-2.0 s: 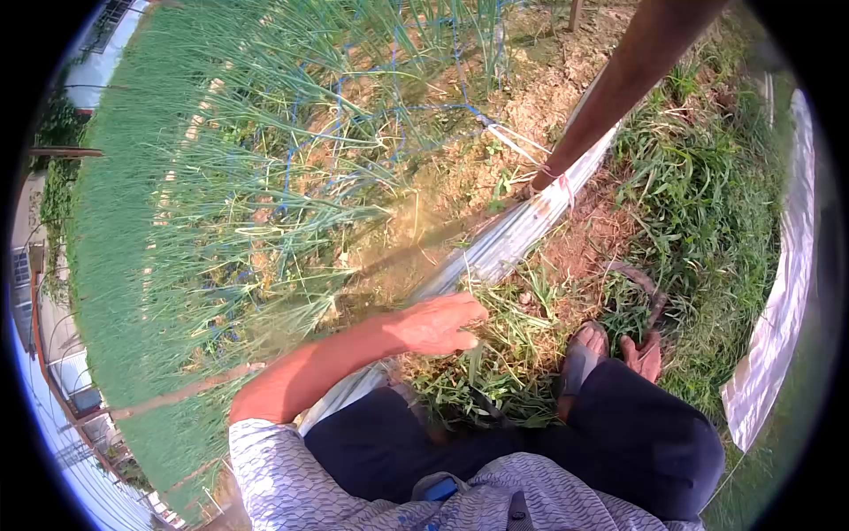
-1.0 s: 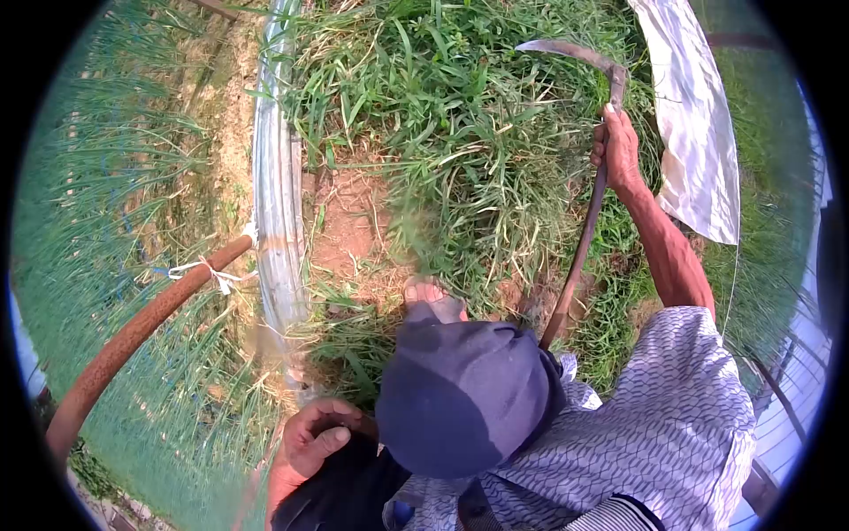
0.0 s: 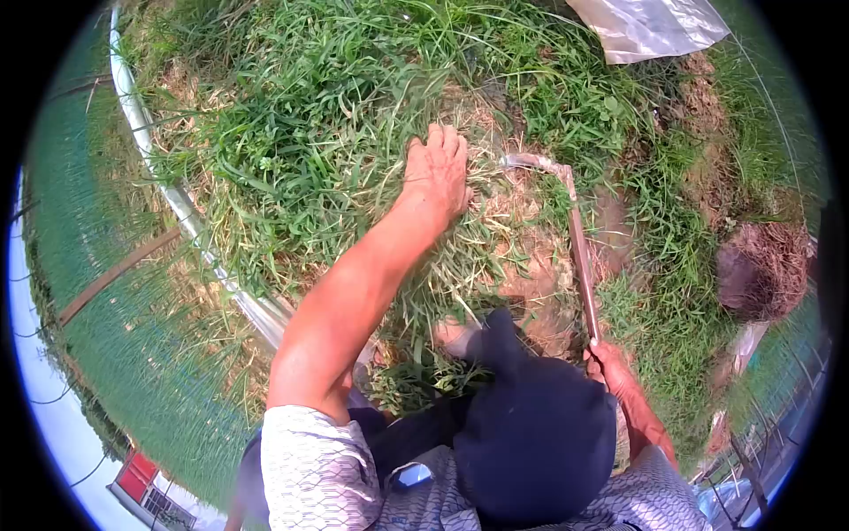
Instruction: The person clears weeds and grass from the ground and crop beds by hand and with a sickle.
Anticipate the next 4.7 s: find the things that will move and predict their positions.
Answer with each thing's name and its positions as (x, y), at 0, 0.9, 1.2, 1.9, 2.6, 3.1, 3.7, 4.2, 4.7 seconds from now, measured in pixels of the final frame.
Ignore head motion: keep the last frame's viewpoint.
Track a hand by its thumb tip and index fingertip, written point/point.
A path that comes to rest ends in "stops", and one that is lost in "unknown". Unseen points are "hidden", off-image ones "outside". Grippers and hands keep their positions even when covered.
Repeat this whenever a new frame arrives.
long-handled sickle: (577, 226) (612, 158) (541, 209) (576, 166) (511, 238) (516, 226) (525, 228) (540, 253) (595, 165)
bunch of long green grass: (424, 146) (425, 209) (425, 218) (418, 249) (415, 252) (418, 252) (422, 265) (421, 276) (441, 263)
left hand: (467, 186)/(454, 141) (432, 208)/(427, 213) (442, 207)/(432, 220) (433, 244)/(431, 263) (450, 254)/(428, 268) (427, 250)/(414, 265) (436, 259)/(432, 274) (430, 267)/(430, 273) (479, 209)/(408, 180)
right hand: (592, 337)/(588, 355) (567, 293)/(568, 299) (553, 325)/(554, 329) (556, 289)/(555, 301) (538, 335)/(546, 329) (544, 336)/(553, 331) (545, 343)/(550, 338) (557, 356)/(562, 351) (580, 299)/(586, 304)

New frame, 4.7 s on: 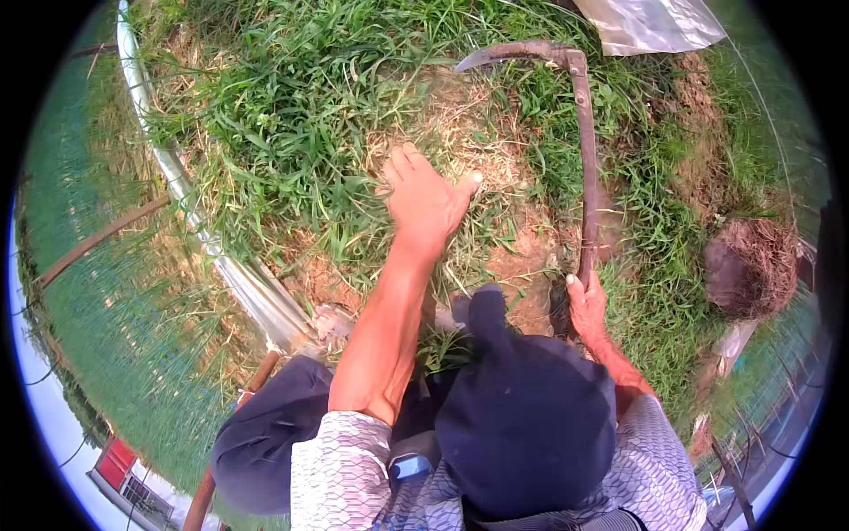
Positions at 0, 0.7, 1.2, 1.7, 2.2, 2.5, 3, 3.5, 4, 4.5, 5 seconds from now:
long-handled sickle: (588, 146) (536, 149) (560, 126) (566, 138) (543, 206) (541, 214) (519, 232) (526, 218) (521, 216) (509, 216) (562, 194)
bunch of long green grass: (431, 228) (412, 190) (413, 194) (411, 195) (393, 261) (422, 281) stops
tuft of dry grass and roots: hidden hidden hidden hidden hidden hidden hidden hidden hidden (433, 160) (440, 135)
left hand: (472, 177)/(403, 144) (423, 185)/(419, 179) (426, 187)/(421, 184) (425, 188)/(421, 189) (402, 303)/(394, 268) (394, 172)/(402, 172) (383, 154)/(388, 171) (397, 115)/(396, 132) (431, 109)/(434, 113) (458, 202)/(443, 195) (446, 162)/(468, 130)
right hand: (570, 277)/(576, 284) (534, 273)/(536, 284) (544, 256)/(541, 264) (547, 263)/(549, 268) (553, 326)/(546, 325) (555, 342)/(551, 338) (591, 349)/(592, 347) (615, 315)/(628, 312) (608, 317)/(607, 319) (564, 332)/(568, 343) (564, 304)/(562, 304)

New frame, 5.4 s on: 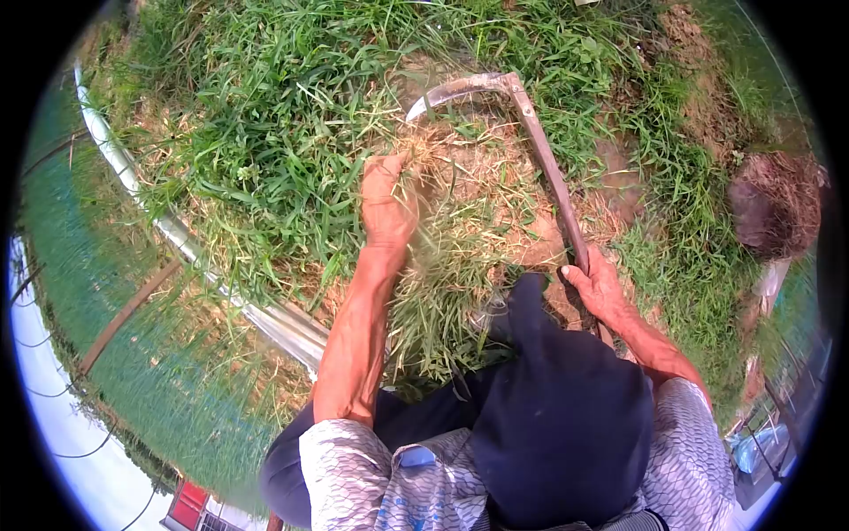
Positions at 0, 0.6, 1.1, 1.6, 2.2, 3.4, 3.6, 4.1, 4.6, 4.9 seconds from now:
long-handled sickle: (545, 157) (493, 164) (531, 182) (547, 150) (523, 128) (534, 159) stops
tuft of dry grass and roots: (414, 153) (405, 156) (397, 153) (424, 215) (419, 227) stops
handful of leafy green weeds: hidden hidden hidden (339, 169) (312, 157) (299, 94) (306, 124) (285, 93) (288, 58) (291, 133)
left hand: (414, 171)/(407, 157) (404, 169)/(398, 160) (405, 185)/(405, 173) (446, 218)/(433, 208) (346, 190)/(334, 169) (311, 106)/(302, 104) (311, 134)/(330, 139) (340, 69)/(274, 35) (306, 61)/(288, 63) (267, 114)/(280, 111)
right hand: (568, 269)/(579, 260) (563, 270)/(570, 260) (581, 284)/(587, 271) (574, 265)/(578, 260) (566, 252)/(574, 256) (553, 279)/(554, 275) stops

